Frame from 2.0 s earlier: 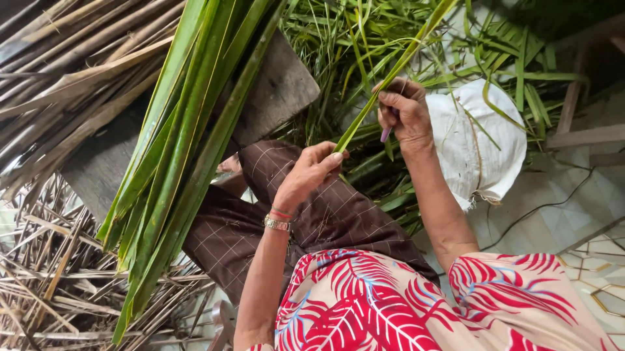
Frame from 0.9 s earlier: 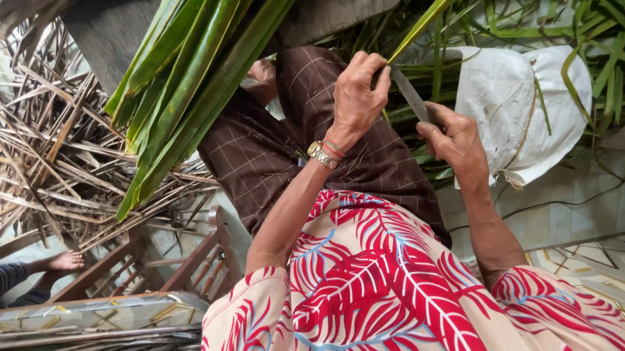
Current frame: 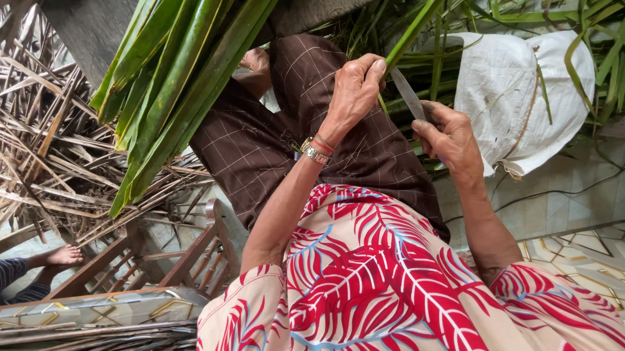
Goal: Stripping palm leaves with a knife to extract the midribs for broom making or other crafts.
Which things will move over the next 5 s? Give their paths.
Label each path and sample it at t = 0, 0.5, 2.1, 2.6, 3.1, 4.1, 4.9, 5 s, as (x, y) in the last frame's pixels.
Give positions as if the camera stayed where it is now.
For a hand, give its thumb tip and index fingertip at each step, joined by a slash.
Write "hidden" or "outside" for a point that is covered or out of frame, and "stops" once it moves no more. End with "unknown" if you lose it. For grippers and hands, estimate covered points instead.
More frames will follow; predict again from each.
small knife with purple handle: (417, 109) (413, 108) (520, 23) (454, 78) (417, 82) (397, 80) (439, 60) (446, 53)
palm leaflet with thin yellow midrib: (412, 31) (406, 26) (422, 27) (414, 11) (437, 9) (424, 18) (435, 28) (437, 26)
left hand: (381, 63)/(388, 68) (370, 66)/(382, 74) (355, 76)/(361, 76) (374, 68)/(376, 60) (397, 59)/(397, 56) (387, 77)/(388, 77) (374, 113)/(375, 113) (365, 123)/(367, 124)
right hand: (418, 127)/(412, 107) (413, 120)/(408, 106) outside (468, 28)/(456, 33) (409, 47)/(410, 50) (399, 91)/(395, 65) (440, 31)/(434, 19) (448, 20)/(441, 8)

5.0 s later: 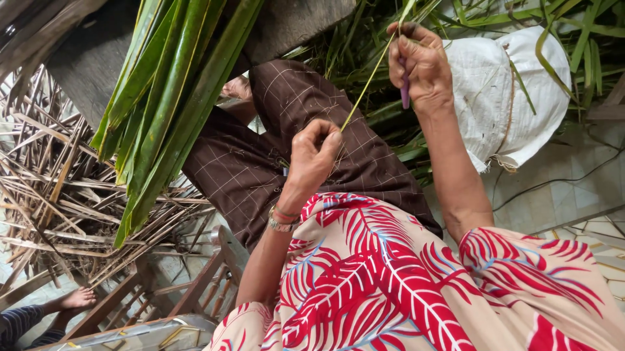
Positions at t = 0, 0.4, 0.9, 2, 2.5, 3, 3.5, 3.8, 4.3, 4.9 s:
small knife with purple handle: (403, 66) (432, 33) (343, 100) (348, 113) (369, 96) (400, 78) (434, 56) (453, 43) (339, 118) (384, 70)
palm leaflet with thin yellow midrib: (389, 45) (381, 57) (355, 50) (371, 66) (374, 66) (384, 69) (390, 71) (388, 83) (369, 62) (382, 65)
left hand: (338, 137)/(339, 138) (303, 176)/(304, 178) (324, 118)/(324, 117) (344, 122)/(347, 121) (342, 139)/(342, 139) (325, 166)/(325, 167) (307, 183)/(307, 185) (305, 183)/(306, 184) (327, 135)/(328, 129) (326, 149)/(329, 145)
right hand: (399, 38)/(392, 28) outside (352, 109)/(347, 85) (353, 119)/(350, 100) (370, 96)/(364, 87) (401, 53)/(392, 47) (440, 15)/(437, 20) (470, 0)/(467, 6) (344, 127)/(343, 111) (383, 74)/(379, 67)

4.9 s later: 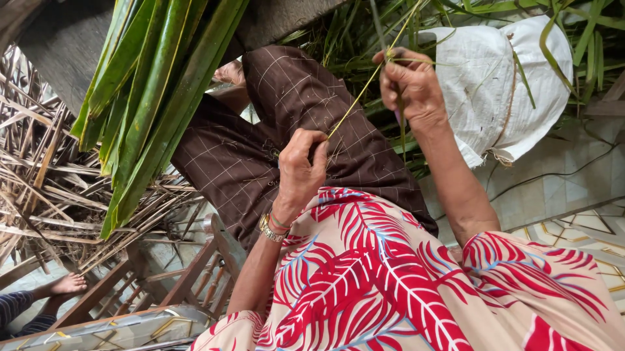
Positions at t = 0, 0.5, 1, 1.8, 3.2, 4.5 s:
small knife with purple handle: (388, 60) (366, 72) (372, 81) (367, 79) (357, 107) (394, 83)
palm leaflet with thin yellow midrib: (387, 55) (381, 56) (381, 58) (374, 58) (378, 71) (381, 67)
left hand: (325, 143)/(328, 140) (331, 130)/(336, 126) (334, 132)/(336, 131) (346, 125)/(350, 124) (346, 114)/(350, 112) (315, 153)/(315, 150)
right hand: (387, 65)/(383, 57) (369, 92)/(364, 73) (372, 91)/(366, 81) (368, 92)/(365, 79) (360, 116)/(357, 102) (390, 68)/(377, 60)

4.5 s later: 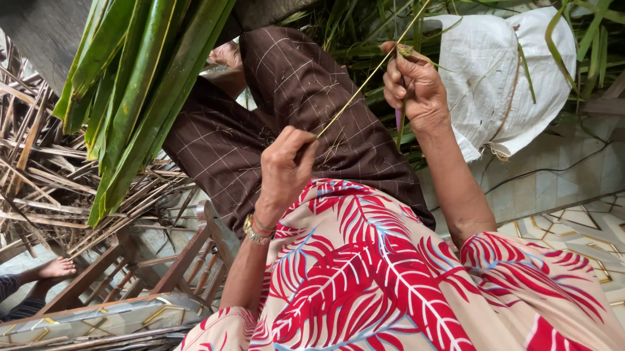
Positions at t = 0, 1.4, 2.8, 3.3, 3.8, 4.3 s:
small knife with purple handle: (399, 73) (403, 32) (365, 79) (421, 46) (357, 78) (373, 56)
palm leaflet with thin yellow midrib: (388, 56) (231, 39) (376, 43) (397, 64) (372, 41) (376, 47)
left hand: (316, 145)/(316, 142) (266, 104)/(260, 96) (337, 112)/(343, 121) (323, 137)/(328, 144) (330, 103)/(331, 100) (333, 114)/(334, 115)
right hand: (397, 57)/(383, 48) (398, 51)/(391, 35) (371, 92)/(357, 78) (430, 16)/outside (363, 93)/(355, 72) (375, 64)/(366, 58)

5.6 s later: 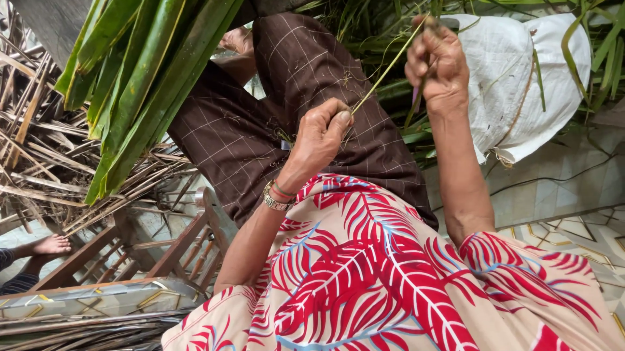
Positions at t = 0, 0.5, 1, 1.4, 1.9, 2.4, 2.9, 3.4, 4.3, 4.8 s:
small knife with purple handle: (430, 54) (366, 91) (423, 68) (353, 108) (416, 60) (452, 80) (482, 73) (478, 79) (497, 46) (485, 60)
palm leaflet with thin yellow midrib: (402, 51) (397, 47) (398, 62) (387, 45) (364, 65) (58, 253) (151, 193) (192, 166) hidden hidden
left hand: (345, 119)/(348, 127) (350, 102)/(355, 109) (328, 133)/(335, 142) (341, 113)/(350, 122) (293, 154)/(296, 164) (42, 261)/(28, 265) (125, 206)/(130, 207) (170, 141)/(177, 141) (178, 183)/(184, 185) (149, 115)/(141, 110)
right hand: (435, 23)/(428, 14) (370, 105)/(359, 86) (430, 39)/(419, 29) (356, 123)/(349, 98) (434, 9)/(423, 2) (457, 36)/(449, 35) (482, 37)/(477, 36) (472, 47)/(467, 47) (487, 42)/(499, 41) (480, 58)/(486, 47)

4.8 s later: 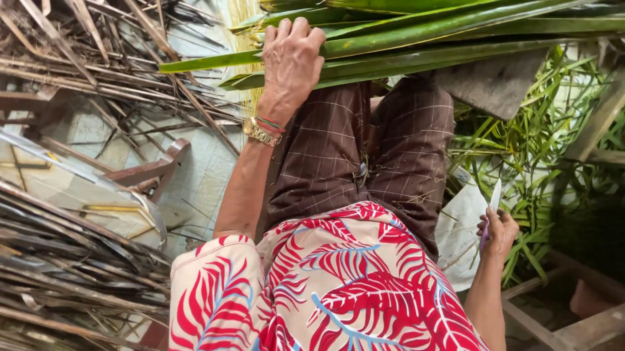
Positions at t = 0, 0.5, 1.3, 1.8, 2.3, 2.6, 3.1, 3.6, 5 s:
small knife with purple handle: (491, 212) (489, 202) (515, 175) (502, 171) (500, 170) (514, 140) (584, 240) (563, 252) hidden
long green palm leaflet: hidden (453, 34) (542, 77) (544, 116) (539, 122) (545, 133) (522, 170) (548, 122) (551, 124)
left hand: (312, 50)/(316, 42) (321, 45)/(317, 44) (438, 101)/(439, 96) (468, 125)/(468, 122) (465, 128)/(469, 127) (475, 139)/(467, 138) (435, 117)/(416, 122) (496, 133)/(504, 132) (497, 149)/(497, 148)
right hand: (492, 208)/(494, 205) (490, 201)/(490, 196) (496, 184)/(519, 164) (493, 178)/(513, 160) (493, 175)/(510, 158) (514, 147)/(521, 143) (589, 231)/(593, 231) (541, 241)/(534, 247) (615, 177)/(624, 170)

